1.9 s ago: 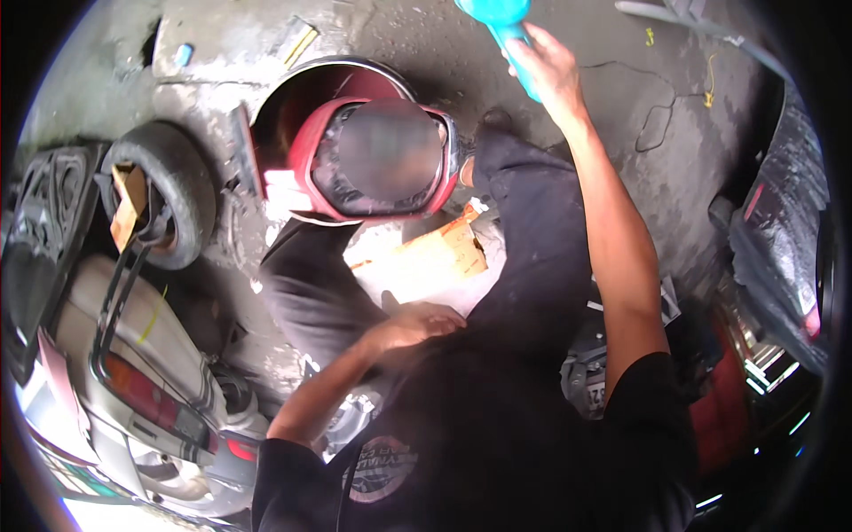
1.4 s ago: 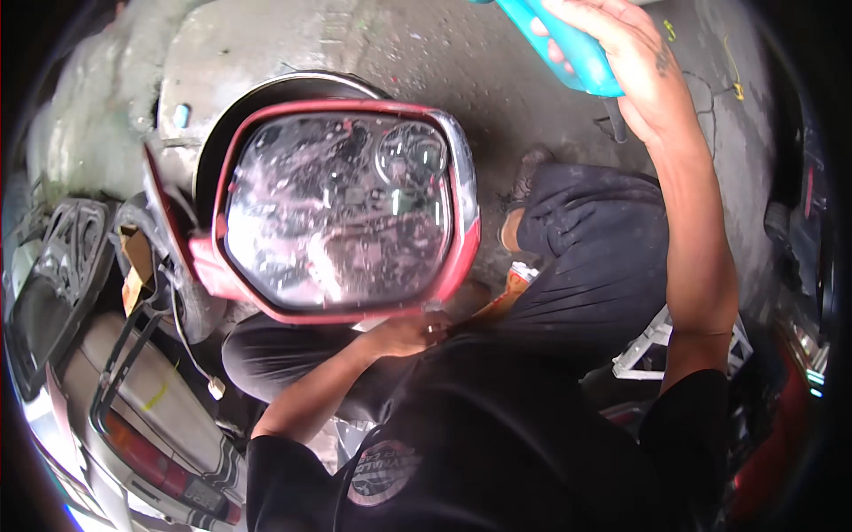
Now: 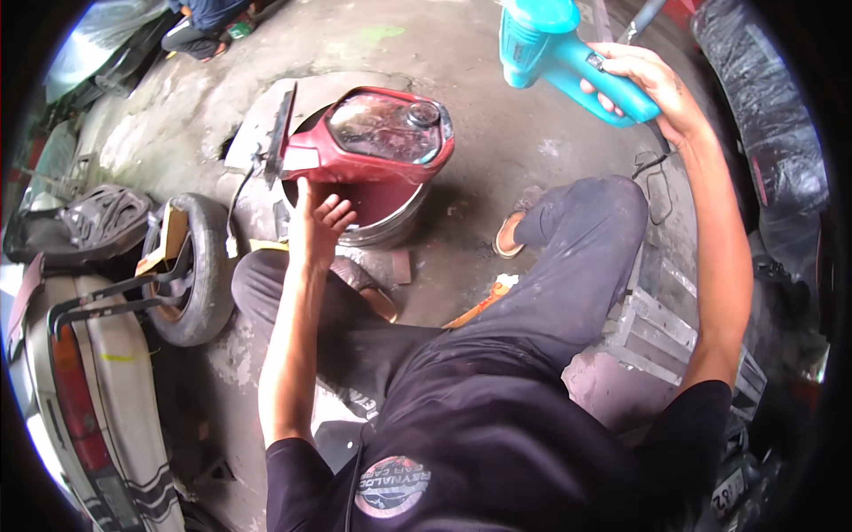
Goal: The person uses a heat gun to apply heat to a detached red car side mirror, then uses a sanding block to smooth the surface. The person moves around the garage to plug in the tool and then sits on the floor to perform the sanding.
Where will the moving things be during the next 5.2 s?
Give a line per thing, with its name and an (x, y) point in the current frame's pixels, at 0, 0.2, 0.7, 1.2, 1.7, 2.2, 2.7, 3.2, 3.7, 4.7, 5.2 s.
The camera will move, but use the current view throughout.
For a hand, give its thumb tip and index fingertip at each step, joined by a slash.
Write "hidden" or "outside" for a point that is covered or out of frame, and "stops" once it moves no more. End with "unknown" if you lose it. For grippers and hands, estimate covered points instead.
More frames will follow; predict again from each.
turquoise heat gun: (556, 53) (558, 71) (557, 84) (559, 92) (518, 107) (509, 107) (498, 102) (483, 95) (472, 94) (457, 94) (449, 93)
left hand: (302, 185)/(315, 192) (297, 162)/(320, 175) (288, 149)/(303, 143) (284, 145)/(305, 134) (286, 151)/(304, 143) (287, 147)/(307, 139) (289, 148)/(307, 140) (298, 144)/(303, 159) (300, 144)/(311, 139) (304, 141)/(306, 140) (306, 141)/(307, 141)
right hand: (608, 62)/(580, 47) (618, 80)/(583, 71) (605, 116)/(591, 114) (609, 131)/(594, 133) (576, 125)/(560, 116) (575, 111)/(553, 111) (562, 89)/(532, 93) (537, 72)/(511, 83) (520, 65)/(501, 75) (503, 67)/(490, 90) (487, 63)/(482, 83)

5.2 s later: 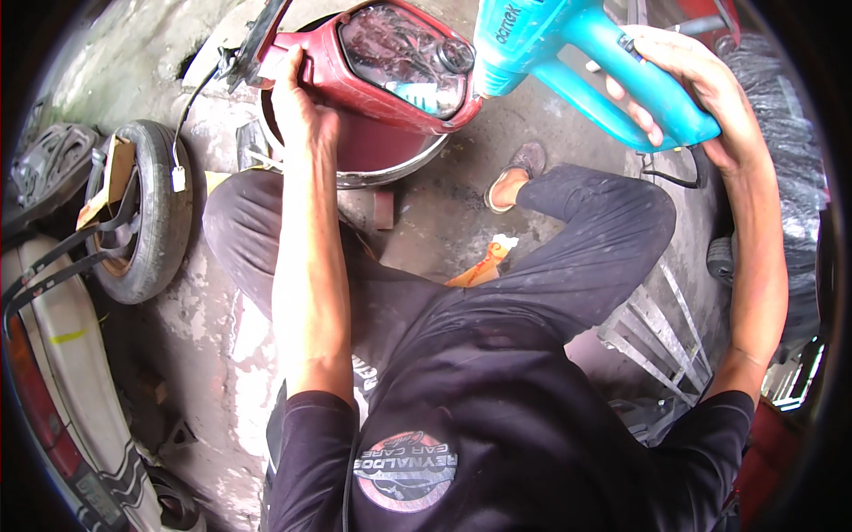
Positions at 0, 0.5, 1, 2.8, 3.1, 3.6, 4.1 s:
turquoise heat gun: (562, 40) (534, 25) (528, 21) (592, 49) stops
right hand: (640, 39)/(603, 47) (596, 2)/(589, 38) outside/(568, 10) (671, 69)/(626, 61) (672, 69)/(626, 63) (668, 72)/(623, 68) (663, 66)/(619, 63)

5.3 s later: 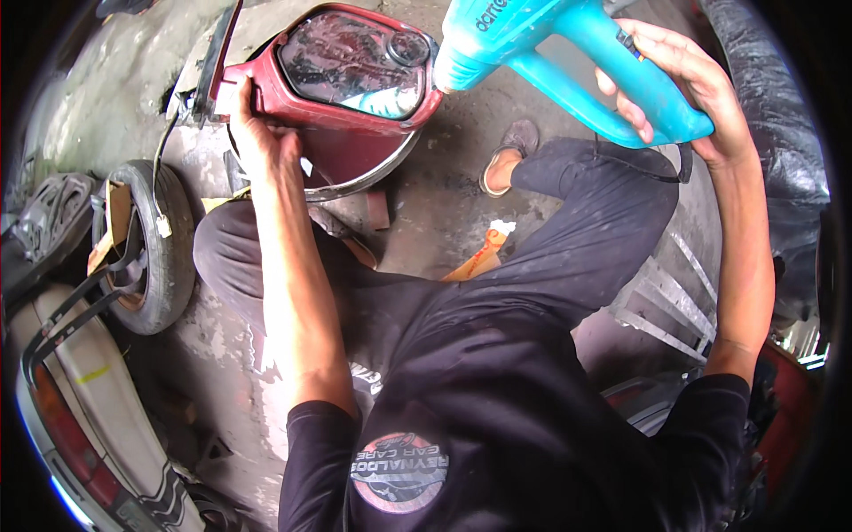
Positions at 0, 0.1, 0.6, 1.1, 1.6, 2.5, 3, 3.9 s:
red car side mirror: (343, 69) (345, 68) (329, 76) (283, 63) (295, 66) (340, 72) stops
turquoise heat gun: (539, 36) (548, 37) (580, 59) (671, 125) (668, 126) (600, 56) (596, 63) (602, 65)
left hand: (244, 79)/(251, 96) (242, 78)/(256, 89) (231, 85)/(249, 71) (212, 83)/(233, 51) (216, 87)/(233, 56) (239, 81)/(255, 71) stops
right hand: (641, 33)/(591, 35) (647, 39)/(595, 35) (659, 81)/(628, 84) (699, 188)/(664, 162) (697, 196)/(656, 170) (675, 105)/(635, 117) (670, 113)/(630, 112) (675, 117)/(634, 115)

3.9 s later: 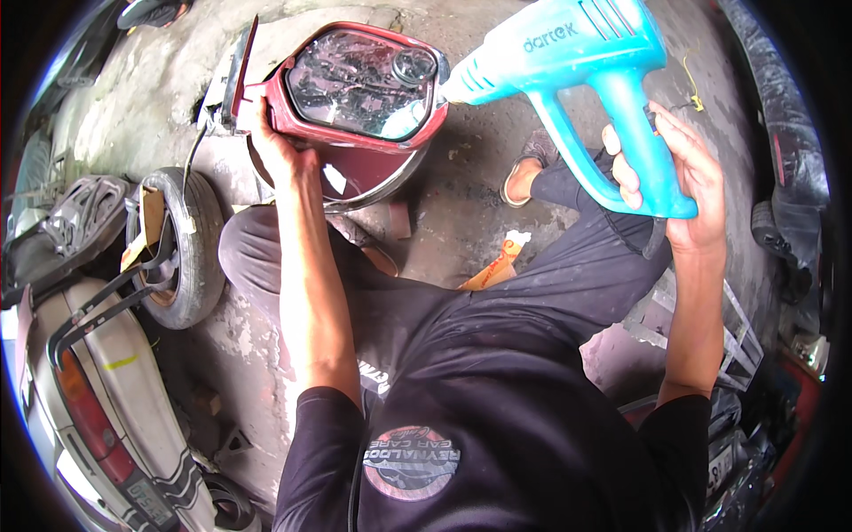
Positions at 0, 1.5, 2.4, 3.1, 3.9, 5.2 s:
red car side mirror: (354, 89) (308, 90) (300, 94) (347, 130) (434, 253) (416, 307)
turquoise heat gun: (583, 69) (735, 239) (682, 304) stops
flat metal scraper plate: hidden hidden hidden (687, 147) (579, 239) (525, 359)
left hand: (259, 100)/(274, 90) (243, 99)/(262, 84) (226, 119)/(243, 100) (253, 164)/(261, 135) (370, 294)/(392, 259) (464, 379)/(424, 349)
right hand: (669, 116)/(625, 119) (725, 285)/(739, 264) (654, 225)/(664, 231) (708, 144)/(696, 134) (610, 195)/(575, 182) (524, 359)/(501, 291)

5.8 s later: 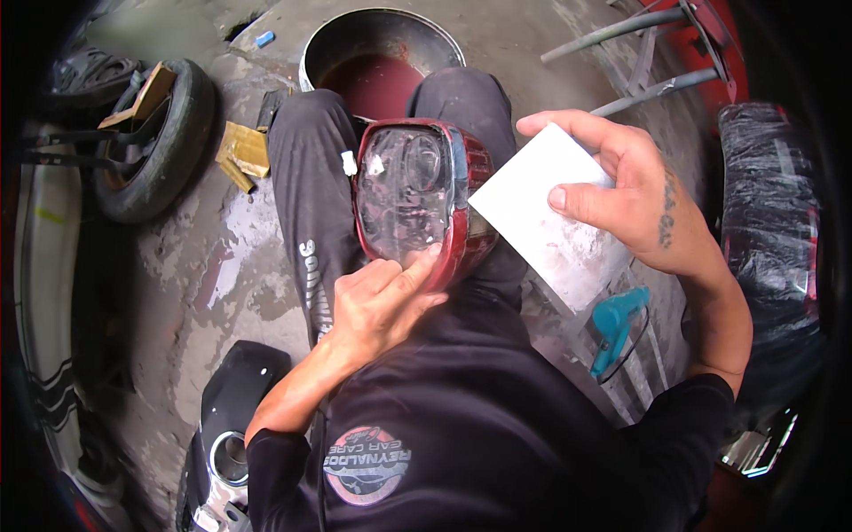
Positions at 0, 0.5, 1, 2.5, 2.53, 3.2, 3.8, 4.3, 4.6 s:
flat metal scraper plate: (554, 215) (551, 212) (545, 238) (552, 259) (554, 262) (553, 253) (556, 240) (514, 245) (519, 246)
left hand: (431, 300)/(437, 248) (437, 297)/(436, 246) (437, 300)/(438, 248) (437, 303)/(440, 251) (439, 302)/(442, 249) (440, 299)/(443, 246) (440, 297)/(443, 244) (419, 252)/(435, 250) (429, 221)/(439, 239)
right hand: (566, 194)/(533, 141) (551, 186)/(516, 140) (545, 224)/(523, 174) (542, 246)/(516, 213) (546, 246)/(521, 213) (559, 233)/(540, 196) (547, 210)/(517, 170) (521, 236)/(514, 205) (522, 236)/(512, 205)

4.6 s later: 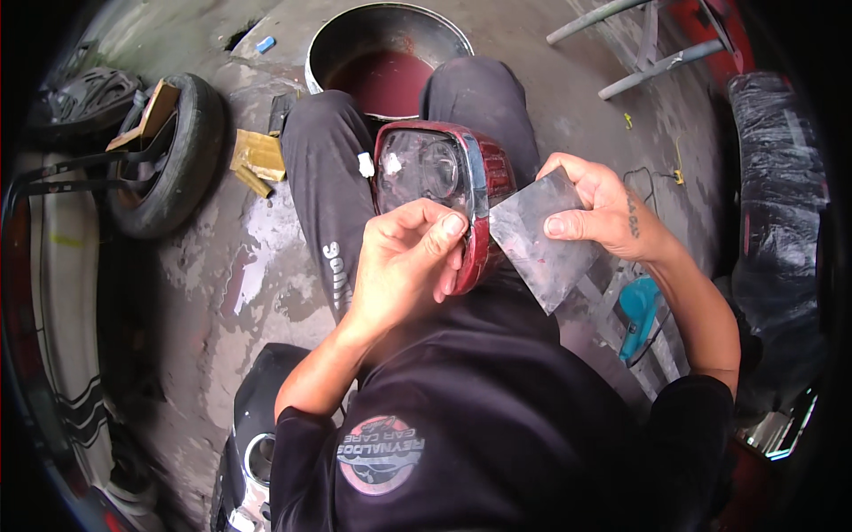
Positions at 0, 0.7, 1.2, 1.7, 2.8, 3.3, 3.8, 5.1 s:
red car side mirror: (442, 193) (454, 200) (465, 192) (450, 190) (438, 208) (465, 197) (451, 189) (458, 196)
flat metal scraper plate: (546, 239) (530, 232) (524, 238) (528, 238) (532, 246) (567, 227) (567, 218) (555, 233)
left hand: (456, 220)/(466, 236) (474, 219)/(442, 211) (468, 253)/(500, 173) (487, 249)/(504, 175) (462, 334)/(438, 242) (493, 288)/(477, 210) (465, 273)/(480, 226) (469, 281)/(460, 222)
right hand: (549, 230)/(537, 198) (538, 228)/(531, 199) (527, 237)/(512, 205) (523, 235)/(520, 210) (532, 240)/(522, 202) (566, 222)/(546, 177) (574, 213)/(543, 154) (558, 216)/(532, 136)

